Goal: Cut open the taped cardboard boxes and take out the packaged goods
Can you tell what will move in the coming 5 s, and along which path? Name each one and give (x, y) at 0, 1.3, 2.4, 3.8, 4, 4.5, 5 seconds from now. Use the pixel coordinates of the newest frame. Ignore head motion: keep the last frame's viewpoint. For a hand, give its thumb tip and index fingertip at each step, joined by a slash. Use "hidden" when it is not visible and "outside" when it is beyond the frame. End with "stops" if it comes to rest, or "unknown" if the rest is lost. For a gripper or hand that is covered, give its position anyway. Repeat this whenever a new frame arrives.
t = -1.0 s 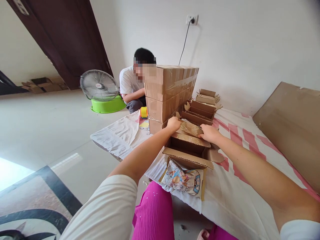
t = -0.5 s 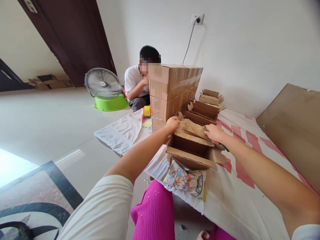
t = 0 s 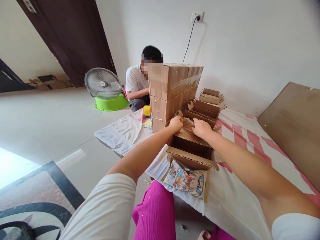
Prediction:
green utility knife: (192, 123) (217, 138) (286, 230) outside stops
strip of clear packing tape: (186, 122) (193, 144) outside hidden hidden hidden hidden
left hand: (182, 125)/(183, 122) (191, 147)/(185, 146) outside outside outside outside outside
right hand: (191, 128)/(194, 123) (208, 140)/(205, 134) (279, 235)/(273, 218) unknown

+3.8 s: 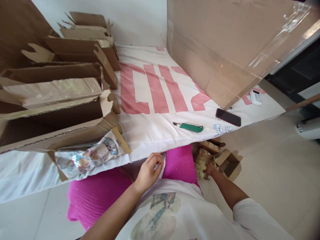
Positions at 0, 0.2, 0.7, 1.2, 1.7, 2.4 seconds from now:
left hand: (160, 163)/(162, 166) (160, 164)/(162, 166) (162, 166)/(164, 168) (164, 167)/(166, 170) stops

